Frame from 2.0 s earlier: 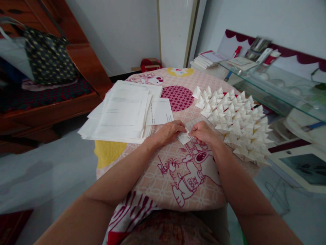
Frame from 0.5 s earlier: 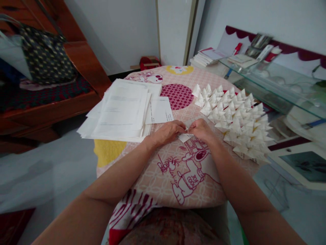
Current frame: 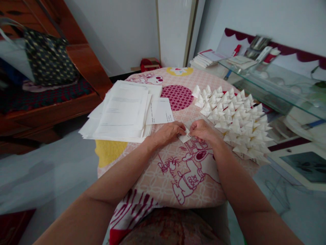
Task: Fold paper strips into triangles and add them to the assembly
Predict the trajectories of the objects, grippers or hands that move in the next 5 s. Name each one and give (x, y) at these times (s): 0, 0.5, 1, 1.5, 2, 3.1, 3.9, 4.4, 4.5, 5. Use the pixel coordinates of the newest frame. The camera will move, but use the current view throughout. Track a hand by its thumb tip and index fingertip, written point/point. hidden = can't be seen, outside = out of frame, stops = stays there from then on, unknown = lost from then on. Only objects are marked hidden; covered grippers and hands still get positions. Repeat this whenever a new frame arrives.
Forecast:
small folded white paper: (185, 137) (186, 136) (185, 137) (183, 135) (182, 135) (187, 127) (187, 124) (185, 125) (185, 131) (185, 139)
left hand: (178, 134)/(186, 139) (178, 133)/(185, 138) (182, 131)/(185, 132) (172, 132)/(184, 129) (175, 127)/(185, 125) (183, 128)/(180, 127) (181, 127)/(182, 125) (180, 127)/(182, 127) (178, 132)/(182, 132) (179, 141)/(182, 140)
right hand: (189, 135)/(191, 134) (193, 132)/(192, 130) (188, 134)/(187, 133) (188, 135)/(188, 131) (188, 135)/(191, 133) (187, 127)/(189, 129) (187, 125)/(190, 129) (190, 128)/(190, 129) (189, 133)/(188, 134) (191, 143)/(190, 143)

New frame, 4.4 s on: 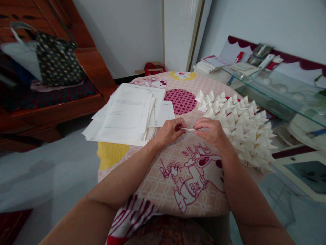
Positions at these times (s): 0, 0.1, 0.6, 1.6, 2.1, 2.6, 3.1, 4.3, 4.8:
small folded white paper: (188, 129) (188, 136) (188, 144) (188, 140) (188, 140) (188, 141) (188, 140) (191, 142) (188, 141)
left hand: (183, 132)/(185, 132) (181, 136)/(185, 137) (182, 146)/(185, 145) (182, 139)/(181, 141) (182, 139)/(180, 140) (182, 139)/(180, 140) (182, 139)/(182, 139) (184, 140)/(187, 144) (183, 140)/(187, 140)
right hand: (193, 132)/(193, 133) (192, 138)/(191, 139) (194, 148)/(192, 148) (196, 142)/(199, 146) (195, 142)/(198, 146) (196, 142)/(198, 145) (196, 142)/(198, 144) (200, 144)/(204, 145) (190, 142)/(194, 143)

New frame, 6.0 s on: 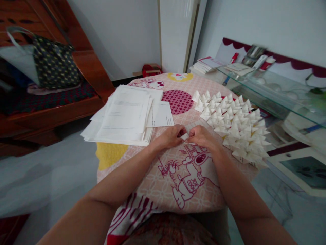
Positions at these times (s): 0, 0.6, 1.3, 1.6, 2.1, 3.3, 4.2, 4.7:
small folded white paper: (185, 137) (187, 127) (183, 129) (183, 127) (183, 127) (185, 128) (183, 132) (183, 132)
left hand: (181, 141)/(184, 136) (184, 133)/(179, 137) (186, 126)/(181, 131) (184, 124)/(179, 129) (183, 124)/(180, 128) (185, 121)/(187, 129) (186, 127)/(185, 133) (187, 125)/(185, 133)
right hand: (187, 141)/(191, 141) (186, 132)/(190, 136) (185, 131)/(188, 135) (183, 132)/(184, 132) (183, 131)/(185, 132) (189, 128)/(183, 128) (186, 126)/(186, 131) (186, 127)/(187, 131)

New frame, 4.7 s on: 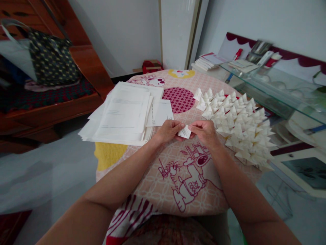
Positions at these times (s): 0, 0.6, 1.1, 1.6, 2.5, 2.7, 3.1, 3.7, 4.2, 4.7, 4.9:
small folded white paper: (185, 132) (182, 128) (185, 124) (184, 126) (181, 134) (182, 134) (184, 138) stops
left hand: (189, 125)/(186, 132) (182, 123)/(180, 128) (186, 122)/(182, 130) (183, 121)/(176, 129) (187, 123)/(177, 132) (187, 124)/(179, 133) (183, 130)/(180, 135) (179, 140)/(182, 139) (180, 139)/(182, 141) (179, 136)/(179, 138) (179, 135)/(177, 138)
right hand: (187, 127)/(188, 131) (181, 132)/(185, 136) (185, 130)/(190, 134) (184, 131)/(190, 136) (184, 129)/(186, 136) (184, 130)/(186, 136) (186, 137)/(192, 143) (190, 142)/(187, 140) (189, 141)/(187, 141) (188, 136)/(190, 140) (188, 135)/(189, 139)

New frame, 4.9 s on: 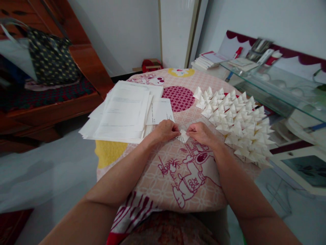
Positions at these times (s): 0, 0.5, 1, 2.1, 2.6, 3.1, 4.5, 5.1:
small folded white paper: (183, 136) (183, 136) (184, 136) (183, 136) (183, 137) (182, 136) (185, 125) (183, 133)
left hand: (179, 134)/(177, 137) (178, 134)/(176, 136) (178, 134)/(176, 135) (178, 134)/(176, 135) (178, 135)/(176, 135) (178, 133)/(182, 129) (181, 126)/(182, 126) (178, 134)/(180, 135)
right hand: (187, 133)/(189, 137) (187, 133)/(188, 136) (188, 131)/(190, 135) (185, 134)/(189, 134) (185, 134)/(188, 134) (186, 135)/(189, 135) (188, 127)/(191, 132) (184, 136)/(183, 137)

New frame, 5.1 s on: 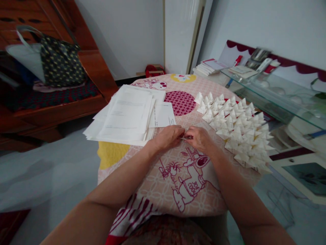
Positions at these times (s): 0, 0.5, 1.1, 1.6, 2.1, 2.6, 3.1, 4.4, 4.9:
left hand: (179, 137)/(181, 138) (178, 140)/(180, 141) (177, 138)/(178, 139) (177, 138)/(175, 138) (180, 135)/(178, 138) (179, 136)/(176, 137) (178, 136)/(176, 137) (179, 137)/(179, 137) (183, 135)/(182, 133)

